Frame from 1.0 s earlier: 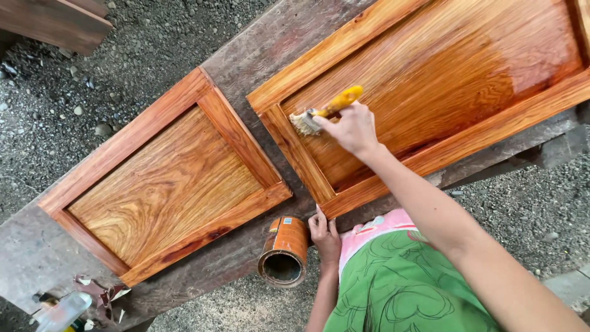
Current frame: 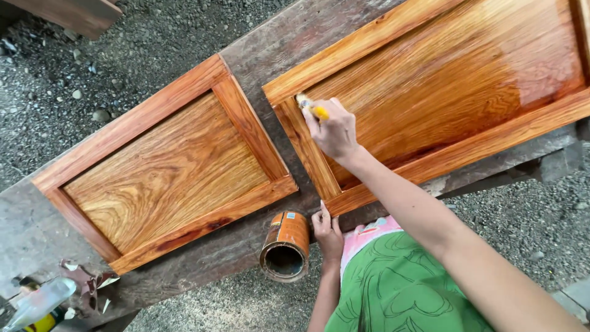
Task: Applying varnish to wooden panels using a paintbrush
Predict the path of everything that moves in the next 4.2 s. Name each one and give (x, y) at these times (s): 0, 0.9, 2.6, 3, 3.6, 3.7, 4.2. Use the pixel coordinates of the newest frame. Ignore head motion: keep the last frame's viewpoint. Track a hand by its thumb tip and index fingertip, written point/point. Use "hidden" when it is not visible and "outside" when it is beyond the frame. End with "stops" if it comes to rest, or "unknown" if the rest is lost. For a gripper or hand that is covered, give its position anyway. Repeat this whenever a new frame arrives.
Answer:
yellow-handled paintbrush: (312, 107) (333, 100) (461, 28) (498, 14) outside outside (421, 86)
right hand: (311, 109)/(314, 111) (317, 105)/(319, 105) (450, 30)/(451, 48) outside outside/(544, 3) outside (425, 83)/(420, 94)

